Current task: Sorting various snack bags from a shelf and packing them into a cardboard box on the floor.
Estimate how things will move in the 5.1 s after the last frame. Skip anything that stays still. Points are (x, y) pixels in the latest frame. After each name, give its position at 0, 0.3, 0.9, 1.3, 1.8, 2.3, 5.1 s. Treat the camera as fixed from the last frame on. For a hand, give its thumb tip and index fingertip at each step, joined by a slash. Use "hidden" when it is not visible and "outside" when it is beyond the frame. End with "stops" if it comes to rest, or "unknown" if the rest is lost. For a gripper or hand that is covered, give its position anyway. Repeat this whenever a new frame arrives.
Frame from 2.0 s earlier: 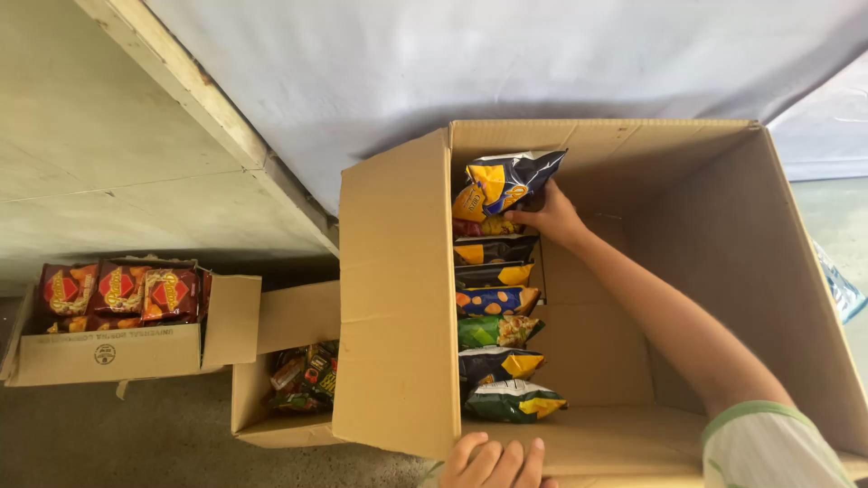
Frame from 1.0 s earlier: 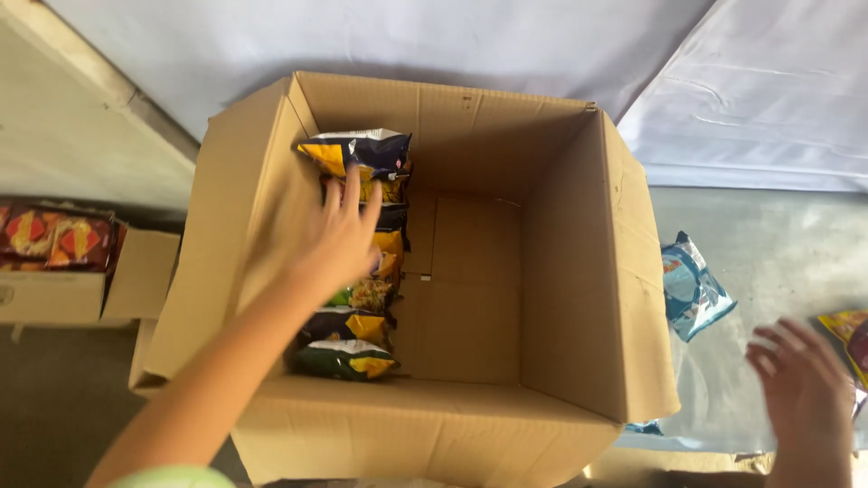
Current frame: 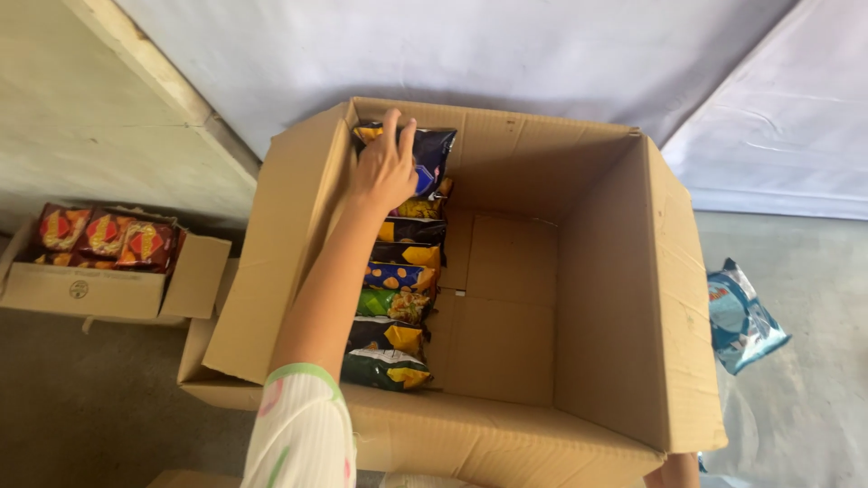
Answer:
navy and yellow chip bag: (414, 157) (413, 160) (394, 164) stops
teal snack bag: (690, 452) (690, 452) (690, 452) (695, 414) (725, 381) (725, 313) (463, 200)
left hand: (405, 169)/(407, 124) (412, 177)/(421, 131) (587, 344)/(623, 294) (652, 487)/(649, 429) (650, 475)/(653, 430) (660, 470)/(656, 431) unknown
right hand: (665, 463)/(659, 443) (662, 431)/(655, 413) (690, 441)/(689, 429) (675, 414)/(691, 401) (694, 393)/(754, 370) (726, 315)/(729, 289) (484, 241)/(465, 219)

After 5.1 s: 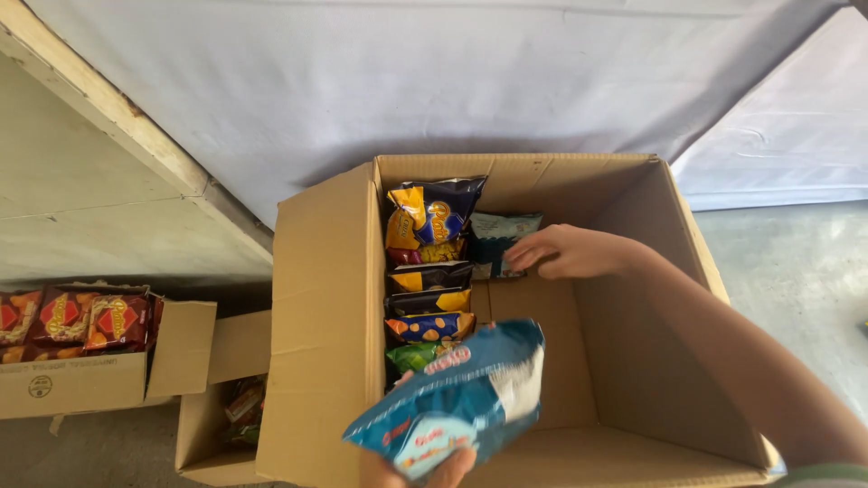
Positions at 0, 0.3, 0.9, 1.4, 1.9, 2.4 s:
teal snack bag: hidden (487, 362) (519, 264) (518, 263) (489, 336) hidden
right hand: (548, 282)/(518, 260) (523, 392)/(488, 299) (520, 276)/(518, 251) (521, 278)/(528, 266) (512, 390)/(490, 364) outside/(494, 487)

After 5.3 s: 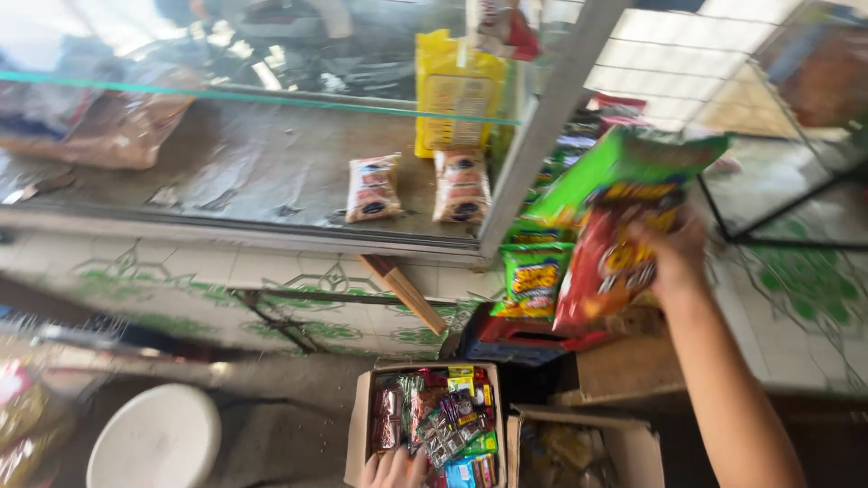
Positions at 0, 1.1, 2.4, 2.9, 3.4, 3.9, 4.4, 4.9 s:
red Super Crunch bag: (613, 260) outside hidden outside hidden hidden hidden hidden
green Super Crunch bag: (627, 169) outside hidden hidden hidden hidden outside outside
left hand: (433, 476)/(432, 437) outside unknown
right hand: (630, 233)/(649, 193) outside unknown

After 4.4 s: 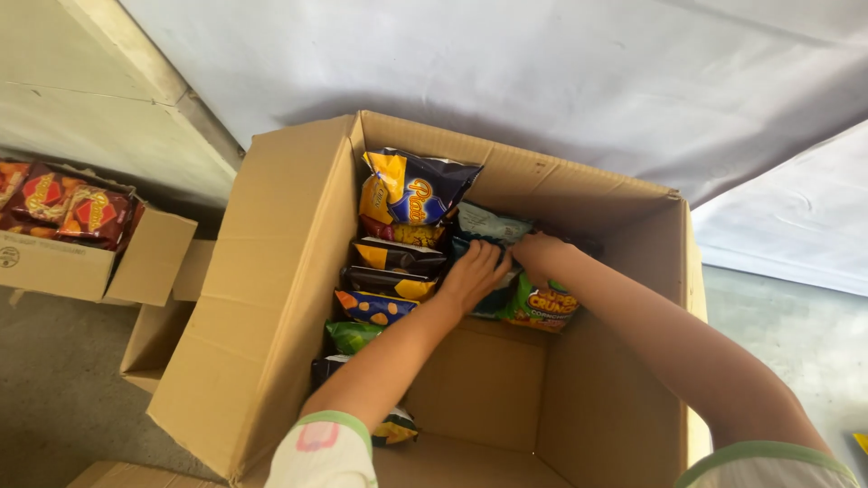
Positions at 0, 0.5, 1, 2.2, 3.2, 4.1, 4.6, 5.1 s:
navy and yellow chip bag: (415, 190) (415, 190) (415, 190) (415, 190) (510, 317) (480, 306) stops
teal snack bag: (488, 275) (492, 279) (488, 279) (470, 267) stops
green Super Crunch bag: (542, 301) (535, 306) (530, 305) (552, 266) stops
left hand: (490, 274)/(506, 247) (485, 274)/(509, 258) (494, 260)/(522, 244) (463, 332)/(468, 310) (349, 461)/(340, 412) outside/(313, 487) outside outside
right hand: (548, 293)/(527, 265) (552, 297)/(557, 272) (550, 284)/(556, 275) (482, 293)/(486, 273) (504, 315)/(493, 295) (411, 375)/(444, 358) outside outside

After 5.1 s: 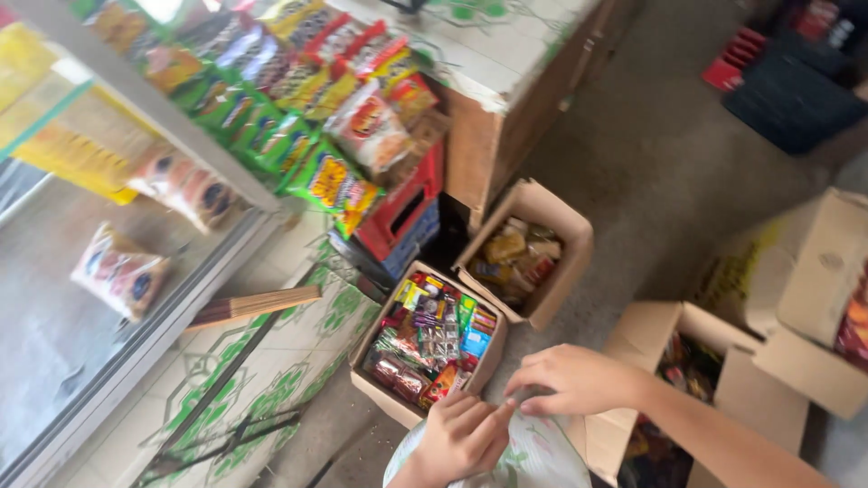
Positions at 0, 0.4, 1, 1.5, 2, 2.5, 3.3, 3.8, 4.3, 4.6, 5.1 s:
green Super Crunch bag: (332, 186) (332, 186) (336, 200) (437, 306) (403, 371) (491, 397) outside outside outside outside outside
green Super Crunch bag: (287, 149) (287, 149) (287, 149) (287, 149) (281, 164) (530, 273) outside outside outside stops
left hand: (500, 418)/(512, 401) (468, 381)/(468, 361) (455, 322)/(448, 310) (451, 320)/(368, 338) (415, 389)/(329, 404) (475, 397)/(465, 369) outside outside outside outside outside
right hand: (526, 413)/(515, 395) (473, 354)/(451, 346) (339, 204)/(313, 172) (326, 224)/(302, 199) (306, 170)/(281, 142) (577, 275)/(546, 251) outside outside outside outside outside

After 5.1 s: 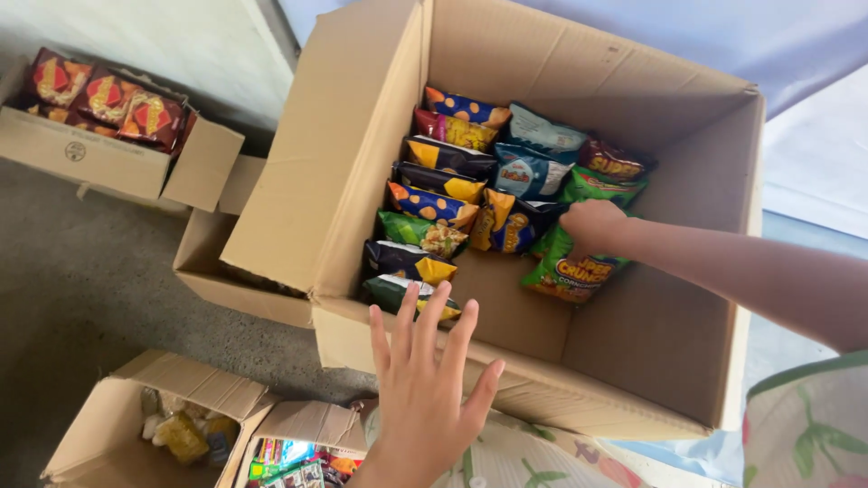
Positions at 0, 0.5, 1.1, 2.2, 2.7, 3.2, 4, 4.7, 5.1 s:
left hand: (495, 365)/(470, 304) (421, 421)/(404, 389) outside unknown
right hand: (573, 266)/(577, 236) (542, 252)/(573, 216) outside outside outside outside outside outside outside

